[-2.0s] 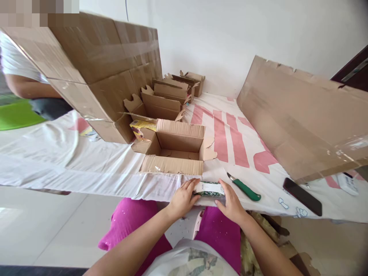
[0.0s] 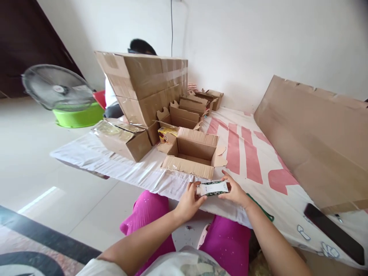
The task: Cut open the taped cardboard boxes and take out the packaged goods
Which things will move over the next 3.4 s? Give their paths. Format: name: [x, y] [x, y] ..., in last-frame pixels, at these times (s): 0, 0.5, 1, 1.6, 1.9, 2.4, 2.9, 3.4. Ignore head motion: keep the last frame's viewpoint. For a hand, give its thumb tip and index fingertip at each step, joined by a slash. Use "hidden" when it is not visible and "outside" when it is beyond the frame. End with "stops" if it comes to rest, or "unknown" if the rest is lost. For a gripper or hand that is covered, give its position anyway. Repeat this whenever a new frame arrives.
green and white drink carton: [213, 189] [203, 186] [182, 187] [176, 185] stops
open empty cardboard box: [193, 153] [191, 154] [164, 157] [164, 146] [167, 142] [176, 138] [182, 131] [180, 130]
left hand: [204, 195]/[201, 183] [175, 172]/[173, 165] [155, 176]/[153, 172] [167, 167]/[157, 158] [171, 163]/[161, 156] [183, 155]/[164, 144] [187, 146]/[170, 135] [188, 164]/[186, 156]
right hand: [218, 197]/[221, 183] [209, 194]/[214, 181] [188, 197]/[193, 181] [181, 196]/[188, 181] [181, 196]/[188, 180] [181, 195]/[187, 181] [181, 195]/[187, 181] [182, 191]/[189, 178]

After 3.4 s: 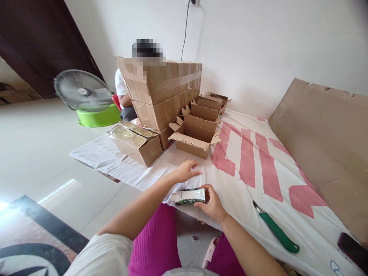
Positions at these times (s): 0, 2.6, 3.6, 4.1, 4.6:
green and white drink carton: [190, 197] [187, 154] stops
cardboard box with yellowish tape: [136, 143] [242, 207] [230, 204] [233, 208] [235, 207]
green utility knife: [277, 229] hidden [229, 204] [234, 205] [260, 214]
left hand: [201, 173]/[198, 164] [212, 213]/[213, 198] [210, 218]/[211, 202] stops
right hand: [194, 204]/[200, 189] [270, 227]/[271, 217] [241, 213]/[228, 199] [248, 217]/[236, 202] [271, 223]/[263, 209]

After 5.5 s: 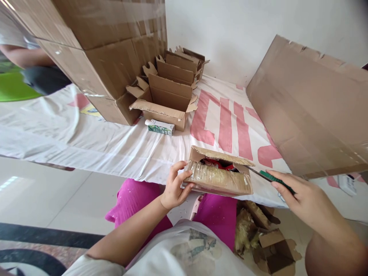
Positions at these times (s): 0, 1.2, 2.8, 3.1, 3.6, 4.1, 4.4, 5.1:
green utility knife: [274, 180] [250, 200] hidden hidden hidden hidden hidden [253, 192]
left hand: [191, 183]/[192, 172] [197, 183]/[196, 166] [183, 169]/[183, 157] [184, 172]/[186, 160] [186, 164]/[186, 159] [187, 163]/[184, 159] [175, 176]/[172, 176] [198, 203]/[194, 204]
right hand: [275, 182]/[267, 172] [253, 191]/[249, 189] [242, 191]/[240, 177] [243, 190]/[239, 177] [242, 183]/[239, 172] [242, 184]/[239, 176] [245, 189]/[245, 193] [270, 188]/[267, 191]

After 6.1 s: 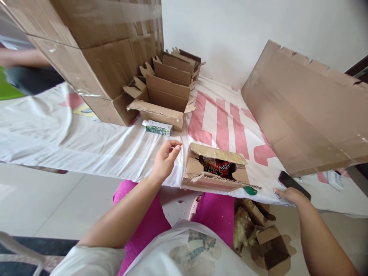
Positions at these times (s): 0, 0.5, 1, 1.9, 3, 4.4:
left hand: [180, 147]/[180, 147] [197, 151]/[197, 146] [190, 150]/[196, 146] [194, 143]/[193, 139] [199, 157]/[200, 159] [197, 181]/[201, 178]
right hand: [274, 188]/[282, 195] [275, 174]/[278, 179] [215, 153]/[215, 152] [215, 141]/[212, 138] [221, 172]/[217, 165] [236, 175]/[233, 169]

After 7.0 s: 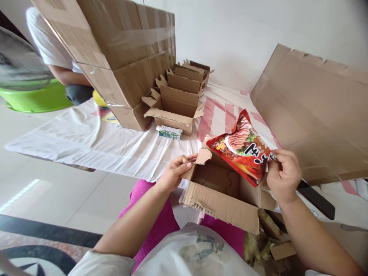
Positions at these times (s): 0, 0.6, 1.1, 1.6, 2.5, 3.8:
cardboard box with yellowish tape: [223, 186] [174, 152] [164, 139] stops
red instant noodle packet: [243, 148] [258, 159] [225, 178] [229, 178] [226, 136] [213, 173]
left hand: [193, 163]/[184, 168] [140, 144]/[129, 149] [132, 167]/[136, 171] [211, 179]/[210, 168] [214, 140]/[213, 133] [182, 173]/[180, 173]
right hand: [272, 159]/[268, 158] [274, 164]/[273, 162] [241, 175]/[241, 169] [239, 188]/[249, 180] [231, 144]/[234, 138] [224, 165]/[222, 160]

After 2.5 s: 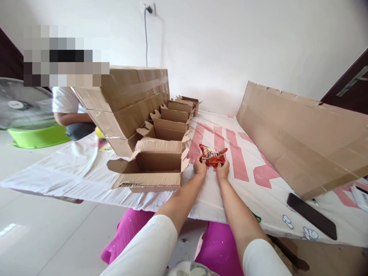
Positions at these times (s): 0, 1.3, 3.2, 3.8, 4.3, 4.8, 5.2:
cardboard box with yellowish tape: [152, 166] [152, 166] [152, 166] [152, 166] [152, 158] [158, 153] [164, 143]
red instant noodle packet: [213, 156] [201, 195] [166, 189] [148, 185] [149, 182] [156, 174] [162, 161]
left hand: [203, 161]/[202, 155] [169, 197]/[167, 197] unknown
right hand: [219, 163]/[222, 157] [212, 185]/[210, 180] [177, 193]/[177, 187] [177, 193]/[174, 192] stops

